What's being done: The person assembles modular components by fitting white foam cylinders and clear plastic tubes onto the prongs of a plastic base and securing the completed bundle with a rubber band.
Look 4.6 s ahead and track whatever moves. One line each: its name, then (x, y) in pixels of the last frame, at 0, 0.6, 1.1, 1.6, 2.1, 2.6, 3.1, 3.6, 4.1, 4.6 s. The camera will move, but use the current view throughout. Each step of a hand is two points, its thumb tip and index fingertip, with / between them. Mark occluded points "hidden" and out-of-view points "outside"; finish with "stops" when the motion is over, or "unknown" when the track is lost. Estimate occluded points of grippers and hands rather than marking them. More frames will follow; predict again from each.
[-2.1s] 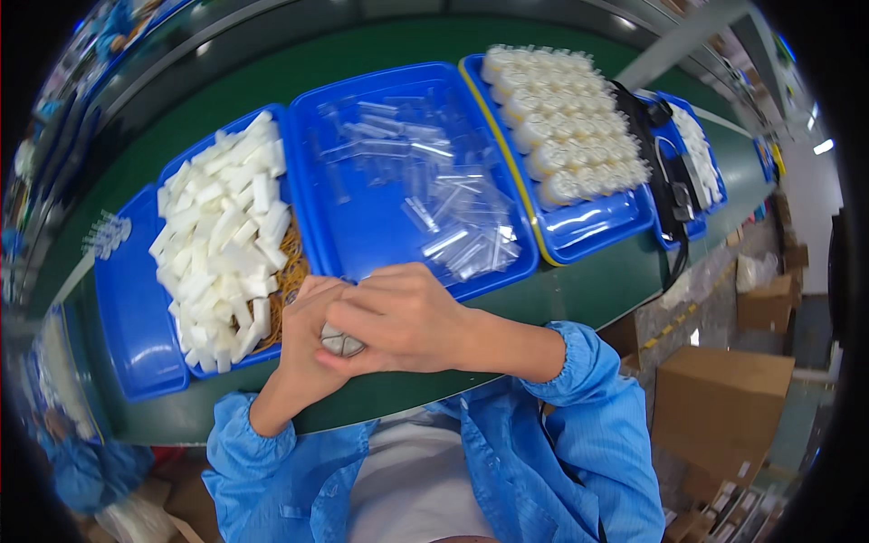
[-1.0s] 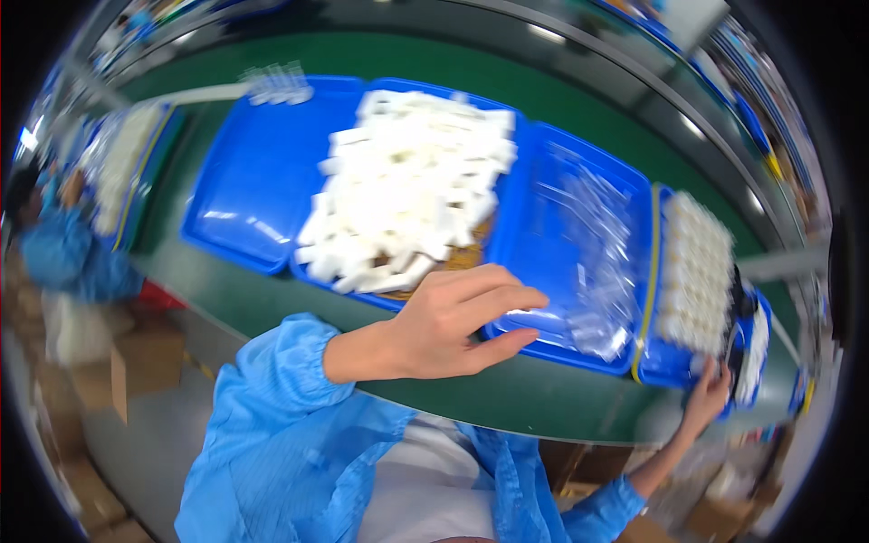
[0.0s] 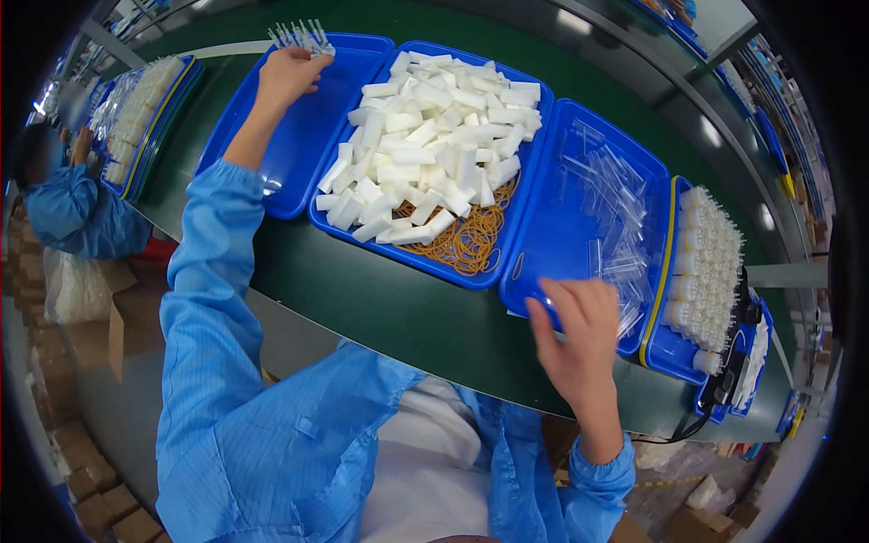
pronged plastic base: (319, 43) (445, 93) (525, 245) (529, 248) (525, 224) (522, 230) (526, 239) (524, 227) (516, 197) (457, 106)
white foam piece: (411, 236) (449, 240) (623, 265) (598, 266) (599, 259) (587, 264) (565, 267) (558, 247) (544, 215) (497, 112)
left hand: (330, 55)/(315, 58) (445, 131)/(443, 101) (515, 268)/(515, 232) (523, 265)/(521, 232) (520, 240)/(527, 208) (520, 239)/(521, 210) (525, 259)/(526, 224) (526, 252)/(522, 213) (521, 218)/(518, 176) (461, 107)/(471, 90)
right hand: (537, 303)/(549, 283) (473, 257)/(465, 235) (620, 279)/(628, 254) (600, 277)/(602, 257) (599, 272)/(602, 252) (592, 277)/(593, 255) (568, 281)/(572, 255) (569, 277)/(585, 246) (571, 271)/(588, 243) (460, 248)/(451, 226)

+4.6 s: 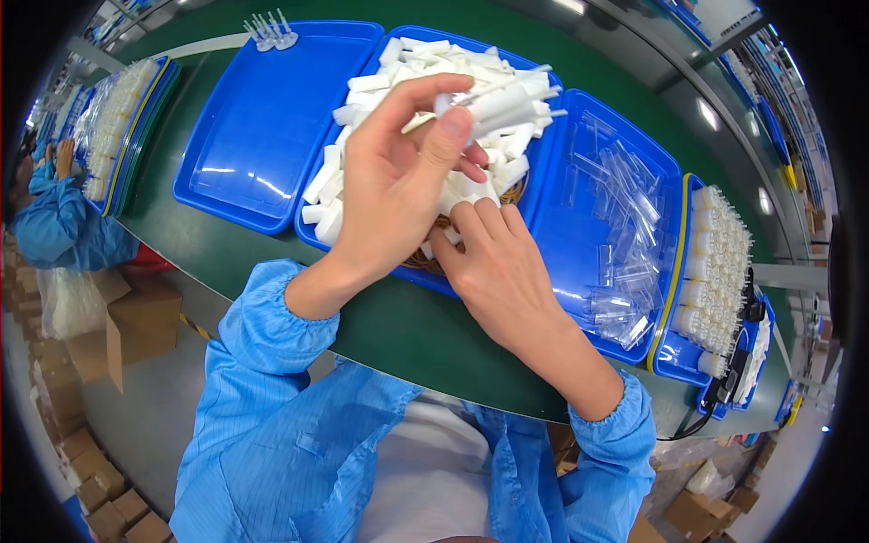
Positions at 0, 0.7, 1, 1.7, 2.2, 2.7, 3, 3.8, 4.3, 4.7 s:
pronged plastic base: (452, 106) (517, 199) (521, 216) (526, 231) (525, 235) (526, 237) (526, 237) (526, 240) (428, 99) (375, 92)
white foam piece: (500, 113) (542, 225) (538, 246) (547, 258) (545, 260) (545, 261) (545, 261) hidden hidden hidden
white foam piece: hidden (612, 282) (600, 263) (584, 266) (585, 267) (583, 268) (584, 269) (551, 255) (471, 109) (454, 90)
white foam piece: hidden hidden hidden hidden hidden hidden hidden hidden (388, 238) (466, 251)
left hand: (458, 110)/(467, 85) (513, 206)/(533, 180) (514, 232)/(533, 193) (523, 255)/(539, 209) (519, 263)/(538, 213) (518, 267)/(540, 217) (517, 266)/(539, 217) (532, 267)/(547, 222) (427, 87)/(453, 69) (386, 69)/(424, 45)
right hand: (458, 260)/(447, 235) (617, 283)/(617, 262) (611, 273)/(609, 248) (597, 275)/(591, 258) (596, 276)/(593, 256) (593, 278)/(590, 260) (595, 277)/(592, 260) (576, 287)/(581, 265) (461, 281)/(456, 255) (395, 264)/(382, 239)

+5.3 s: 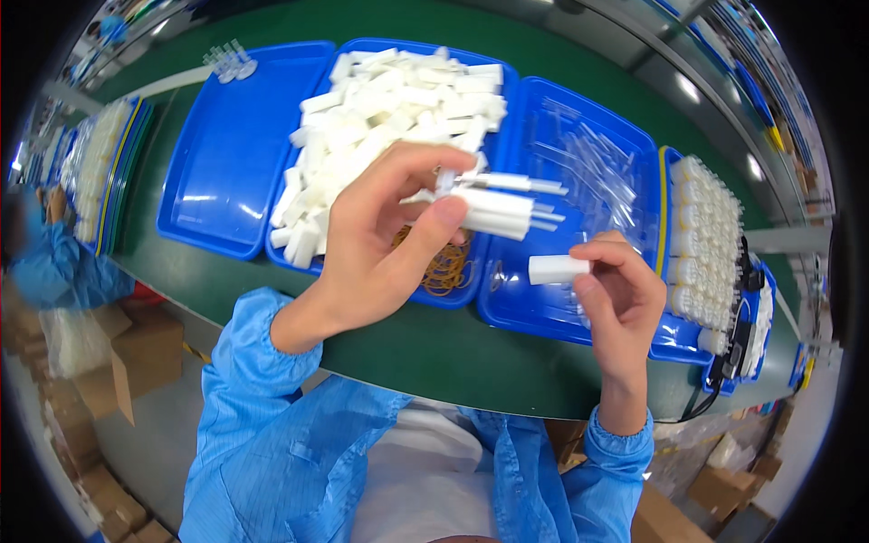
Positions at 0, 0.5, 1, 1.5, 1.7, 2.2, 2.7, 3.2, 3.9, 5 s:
pronged plastic base: (449, 187) (477, 229) (472, 224) (484, 229) (482, 232) (488, 244) (489, 249) (488, 248) (453, 219) (460, 231)
white foam piece: (494, 220) (503, 255) (502, 245) (512, 248) (510, 249) (515, 260) (513, 263) hidden hidden hidden
white foam piece: (558, 269) (576, 273) (577, 256) (582, 251) (577, 250) (567, 256) (561, 260) (537, 255) (477, 225) (480, 236)
black cable: hidden hidden hidden hidden hidden hidden hidden hidden (631, 484) (506, 517)
left hand: (452, 201)/(463, 158) (475, 245)/(491, 213) (475, 240)/(486, 207) (486, 252)/(496, 207) (483, 259)/(494, 211) (488, 268)/(501, 225) (490, 271)/(503, 228) (483, 273)/(502, 232) (452, 236)/(471, 195) (459, 241)/(473, 199)
right hand: (575, 272)/(573, 250) (595, 261)/(592, 249) (586, 261)/(582, 235) (593, 257)/(587, 240) (589, 256)/(582, 240) (580, 263)/(574, 245) (571, 269)/(567, 249) (556, 277)/(560, 248) (630, 279)/(654, 260) outside

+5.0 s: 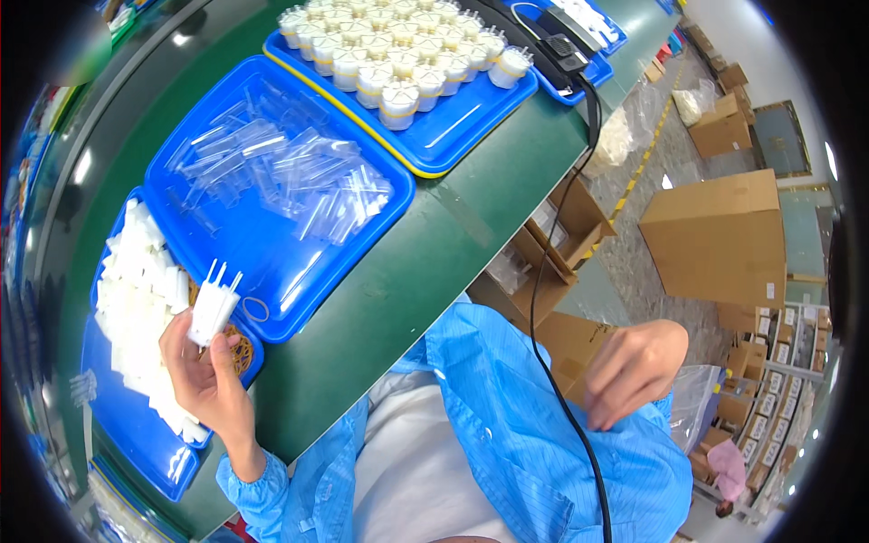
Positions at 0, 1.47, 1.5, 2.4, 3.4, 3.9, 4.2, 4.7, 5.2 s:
pronged plastic base: (202, 331) (212, 327) (212, 327) (170, 330) (171, 335) (172, 337) hidden hidden hidden
white foam piece: (217, 311) (225, 302) (226, 302) (181, 304) hidden hidden hidden hidden hidden
white foam piece: hidden hidden hidden hidden (191, 340) (255, 250) (207, 244) hidden hidden
black cable: (557, 387) (491, 317) (490, 317) (490, 362) stops
left hand: (210, 334)/(183, 310) (225, 332)/(197, 310) (226, 331)/(198, 309) (185, 334)/(155, 311) (118, 374)/(103, 354) (164, 351)/(146, 330) (154, 343)/(141, 321) (148, 338)/(137, 315) (146, 337)/(135, 314)
right hand: (612, 426)/(595, 419) (552, 97)/(554, 93) (552, 96)/(554, 93) (487, 109)/(490, 102) (208, 336)/(200, 329) (267, 256)/(258, 246) (223, 248)/(218, 241) (185, 236)/(171, 228) (184, 250)/(171, 246)

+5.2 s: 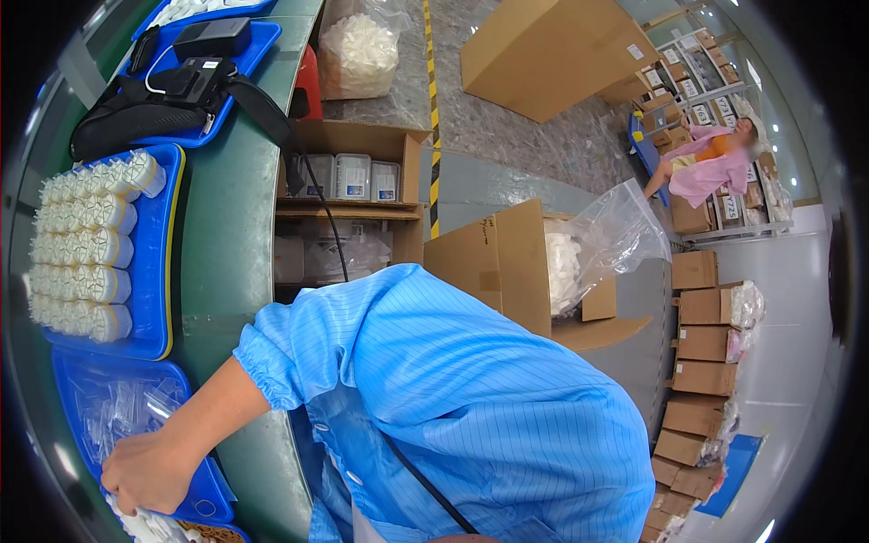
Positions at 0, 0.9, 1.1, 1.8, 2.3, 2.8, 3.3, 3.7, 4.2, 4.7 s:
pronged plastic base: hidden outside outside (194, 536) (195, 531) (197, 524) (193, 530) outside outside outside
white foam piece: hidden (164, 511) (165, 504) (152, 482) (166, 491) (181, 500) (181, 515) outside outside outside
white foam piece: hidden hidden hidden hidden hidden outside outside outside outside (168, 511)
left hand: outside outside/(189, 542) outside/(187, 539) (204, 536)/(178, 532) (207, 531)/(180, 527) (210, 522)/(182, 523) (205, 526)/(179, 530) outside outside outside
right hand: (146, 508)/(140, 512) (168, 505)/(161, 510) (166, 498)/(159, 502) (153, 479)/(143, 479) (166, 488)/(156, 487) (183, 497)/(169, 494) (175, 500)/(162, 503) (199, 521)/(185, 525) outside (159, 499)/(156, 496)

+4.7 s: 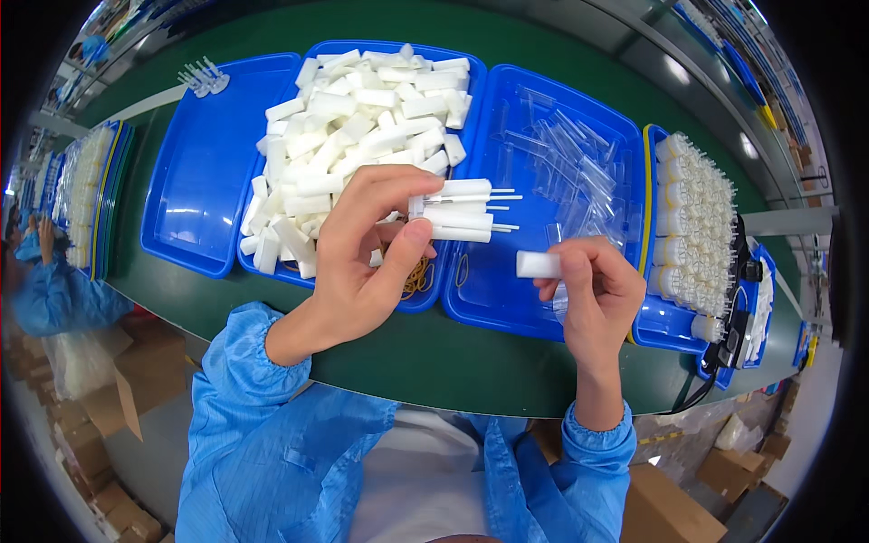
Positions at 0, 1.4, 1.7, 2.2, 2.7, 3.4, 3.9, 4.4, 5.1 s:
pronged plastic base: (418, 213) (444, 232) (454, 244) (463, 255) (454, 243) (404, 208) (390, 205) (400, 212) (419, 231)
white foam piece: (460, 227) (477, 248) (487, 256) hidden hidden hidden hidden hidden hidden
white foam piece: (539, 265) (546, 248) (539, 249) (514, 263) (491, 244) (442, 233) (435, 229) (445, 233) (455, 247)
clear plastic tube: hidden hidden hidden hidden hidden hidden hidden (515, 235) (530, 249)
left hand: (422, 225)/(436, 181) (445, 253)/(460, 207) (455, 266)/(470, 219) (462, 276)/(478, 231) (457, 267)/(469, 218) (411, 194)/(434, 182) (414, 194)/(436, 179) (435, 214)/(444, 186) (448, 252)/(457, 216)
right hand: (550, 256)/(546, 245) (560, 242)/(553, 231) (549, 248)/(549, 233) (522, 269)/(528, 245) (513, 271)/(523, 235) (561, 234)/(564, 226) (500, 184)/(514, 181) (524, 266)/(537, 245) (553, 266)/(548, 236)

